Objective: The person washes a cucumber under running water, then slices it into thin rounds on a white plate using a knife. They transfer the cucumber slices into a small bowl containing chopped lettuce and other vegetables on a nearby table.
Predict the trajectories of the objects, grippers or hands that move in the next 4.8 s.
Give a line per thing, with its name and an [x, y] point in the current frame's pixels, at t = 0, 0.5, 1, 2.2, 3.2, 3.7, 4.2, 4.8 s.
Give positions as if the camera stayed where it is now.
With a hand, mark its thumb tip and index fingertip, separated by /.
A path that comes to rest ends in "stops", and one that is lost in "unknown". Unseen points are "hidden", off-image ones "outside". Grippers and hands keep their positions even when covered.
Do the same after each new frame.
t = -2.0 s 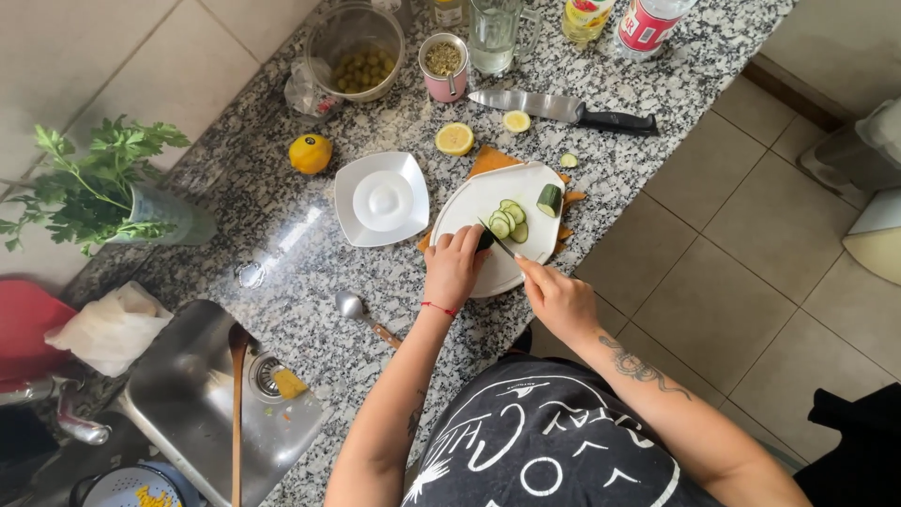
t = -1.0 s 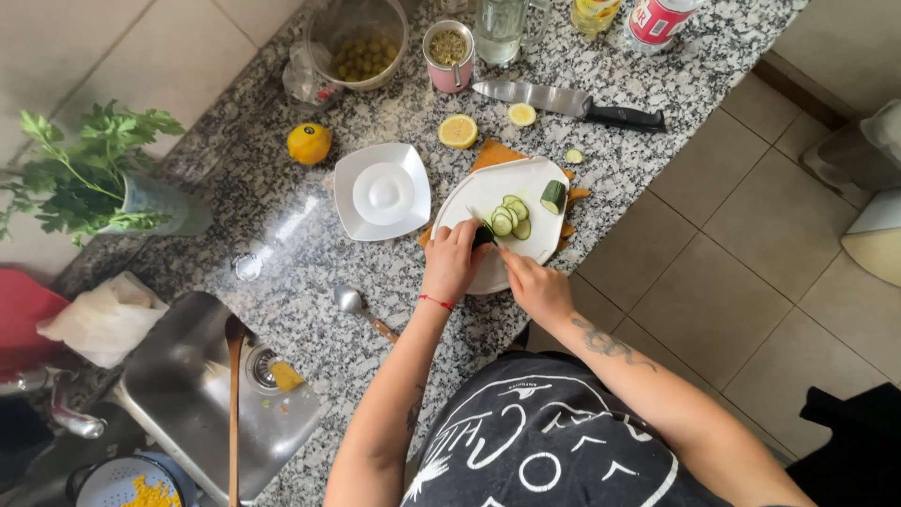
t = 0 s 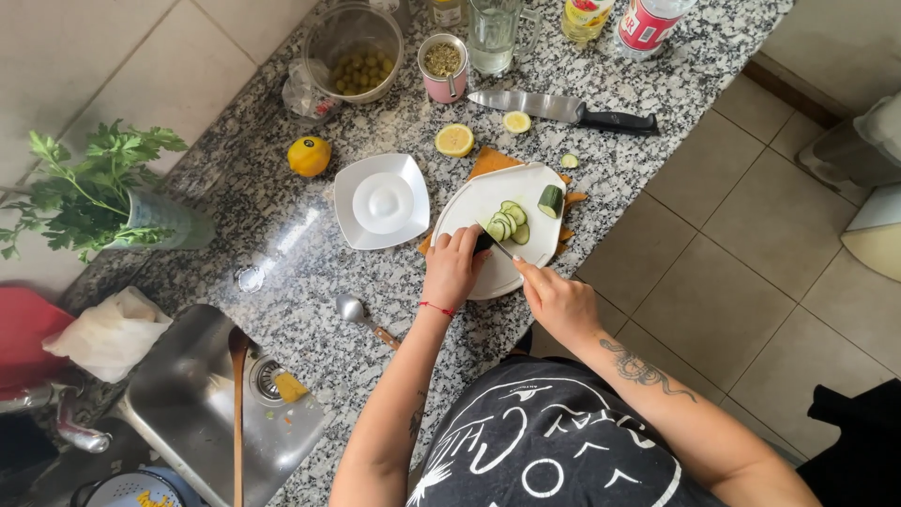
small knife with cream handle: [504, 249] [491, 241] [501, 253] [498, 250] [501, 256] [502, 250] [492, 244] [486, 244]
right hand: [529, 277]/[519, 268] [515, 267]/[504, 256] [520, 277]/[512, 267] [520, 274]/[510, 264] [521, 271]/[510, 259] [524, 274]/[515, 264] [515, 271]/[502, 258] [505, 272]/[496, 260]

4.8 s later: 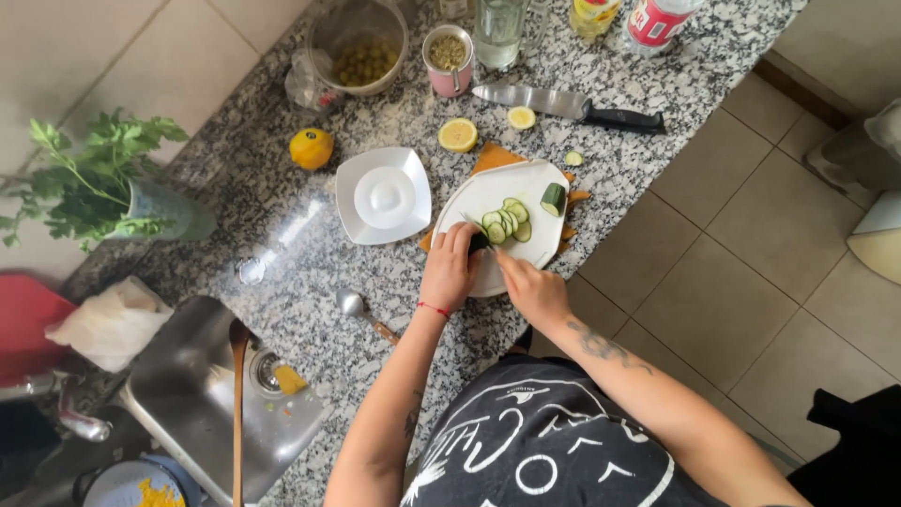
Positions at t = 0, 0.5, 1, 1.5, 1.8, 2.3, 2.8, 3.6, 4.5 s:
small knife with cream handle: [487, 241] [507, 252] [501, 250] [498, 253] [497, 256] [501, 245] [497, 246] [494, 252] [480, 234]
right hand: [506, 269]/[496, 257] [523, 267]/[513, 254] [523, 278]/[515, 267] [520, 273]/[510, 266] [512, 283]/[505, 270] [523, 271]/[515, 257] [517, 272]/[509, 262] [512, 270]/[506, 260] [500, 260]/[489, 249]

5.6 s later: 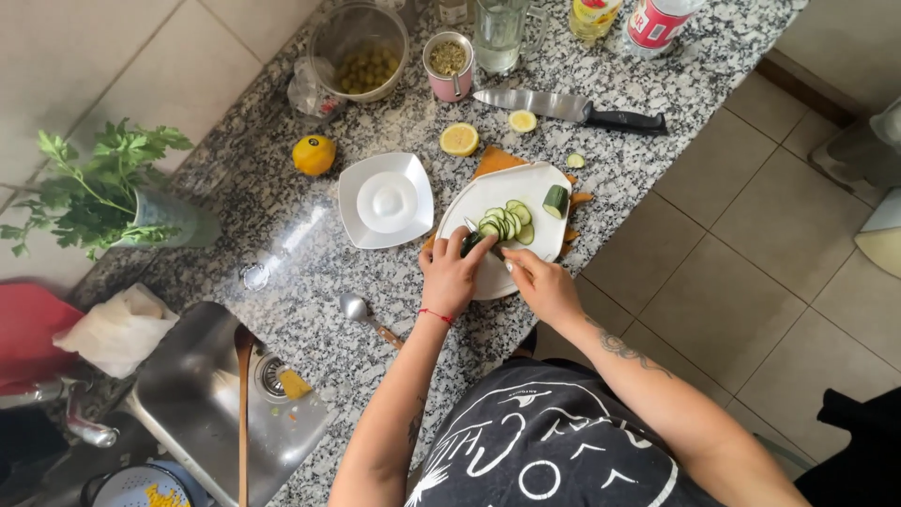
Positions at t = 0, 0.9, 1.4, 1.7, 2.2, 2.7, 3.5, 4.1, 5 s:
small knife with cream handle: [500, 253] [475, 234] [493, 260] [493, 257] [508, 250] [498, 256] [497, 258] [495, 255] [493, 264]
left hand: [478, 257]/[491, 239] [479, 260]/[473, 238] stops
right hand: [516, 265]/[504, 253] [496, 257]/[485, 247] [512, 285]/[503, 273] [512, 280]/[501, 264] [528, 277]/[518, 263] [521, 283]/[510, 271] [516, 280]/[505, 268] [517, 282]/[508, 268] [511, 290]/[503, 276]

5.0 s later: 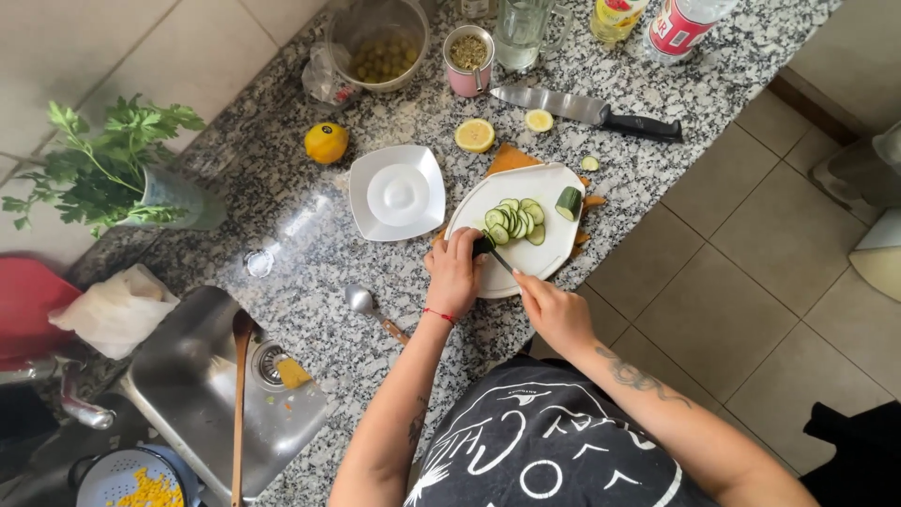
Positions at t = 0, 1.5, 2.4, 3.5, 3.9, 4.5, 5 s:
small knife with cream handle: [504, 263] [498, 249] [511, 249] [491, 254] [503, 250] [503, 255] [487, 246]
right hand: [522, 290]/[514, 276] [518, 279]/[508, 265] [531, 273]/[524, 261] [509, 277]/[499, 266] [522, 271]/[513, 260] [524, 282]/[516, 272] [508, 272]/[497, 260]

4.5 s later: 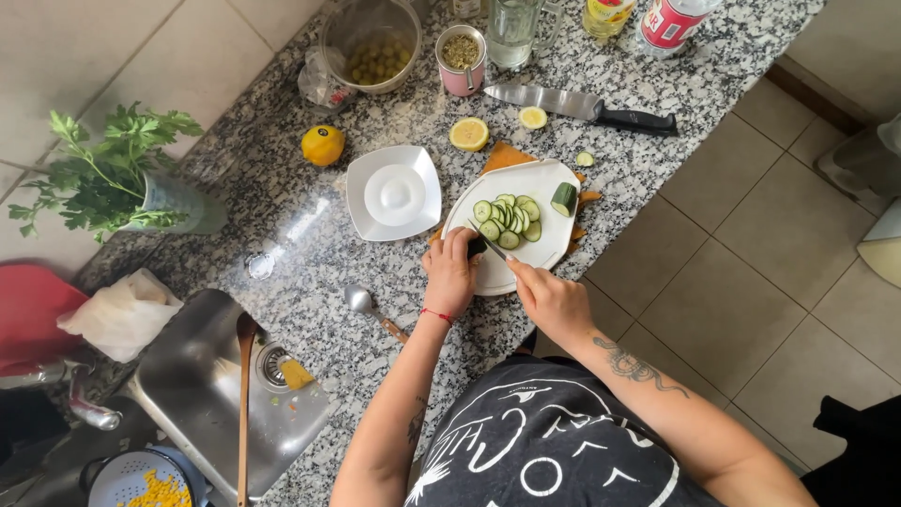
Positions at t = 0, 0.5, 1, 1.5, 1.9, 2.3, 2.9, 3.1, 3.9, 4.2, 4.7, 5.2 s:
small knife with cream handle: [498, 251] [483, 242] [496, 261] [499, 250] [495, 253] [494, 259] [498, 245] [507, 246] [490, 243] [495, 255] [495, 246] [569, 213]
left hand: [479, 259]/[473, 237] [479, 258]/[471, 240] [480, 257]/[478, 241] [480, 256]/[475, 235] [481, 258]/[472, 237] [482, 260]/[471, 241] [488, 254]/[493, 237] [484, 258]/[479, 231] [481, 257]/[477, 238] [485, 258]/[478, 240] [471, 260]/[493, 245] [486, 248]/[494, 193]
right hand: [519, 277]/[511, 267] [503, 267]/[493, 255] [516, 286]/[507, 271] [520, 278]/[512, 267] [515, 281]/[507, 270] [513, 285]/[504, 273] [515, 260]/[508, 252] [528, 273]/[520, 260] [508, 268]/[495, 254] [511, 279]/[501, 267] [516, 264]/[504, 254] [582, 232]/[575, 222]

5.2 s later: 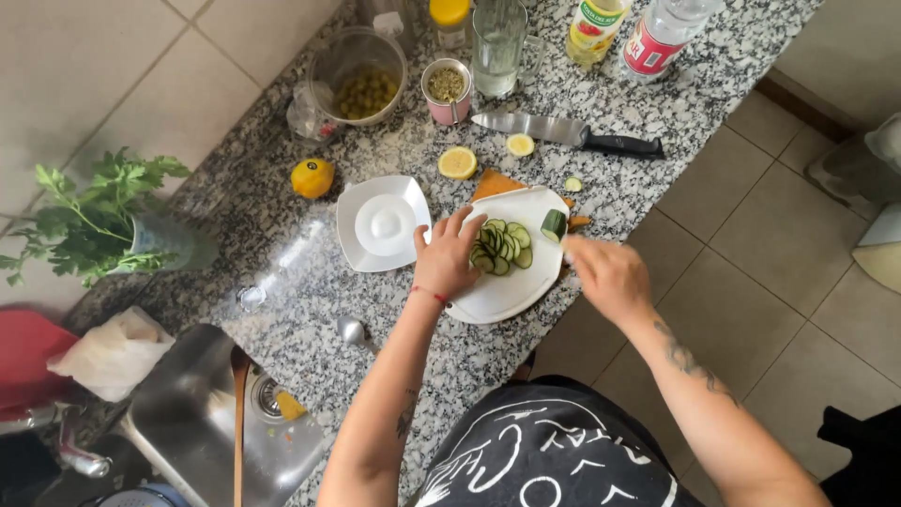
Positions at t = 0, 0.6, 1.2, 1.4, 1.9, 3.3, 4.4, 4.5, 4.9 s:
small knife with cream handle: [558, 238] [558, 182] [558, 182] [558, 182] [558, 182] [558, 182] hidden hidden hidden
bunch of thin cucumber slices: [501, 246] [504, 249] [501, 252] [505, 250] [498, 254] [415, 254] outside outside outside
left hand: [476, 274]/[482, 219] [475, 266]/[499, 228] [477, 270]/[494, 243] [488, 271]/[496, 243] [477, 274]/[492, 246] [423, 247]/[424, 237] outside outside outside
right hand: [571, 257]/[564, 246] [526, 236]/[519, 219] [551, 216]/[548, 201] [556, 222]/[554, 203] [524, 259]/[523, 242] [487, 253]/[494, 227] outside outside outside

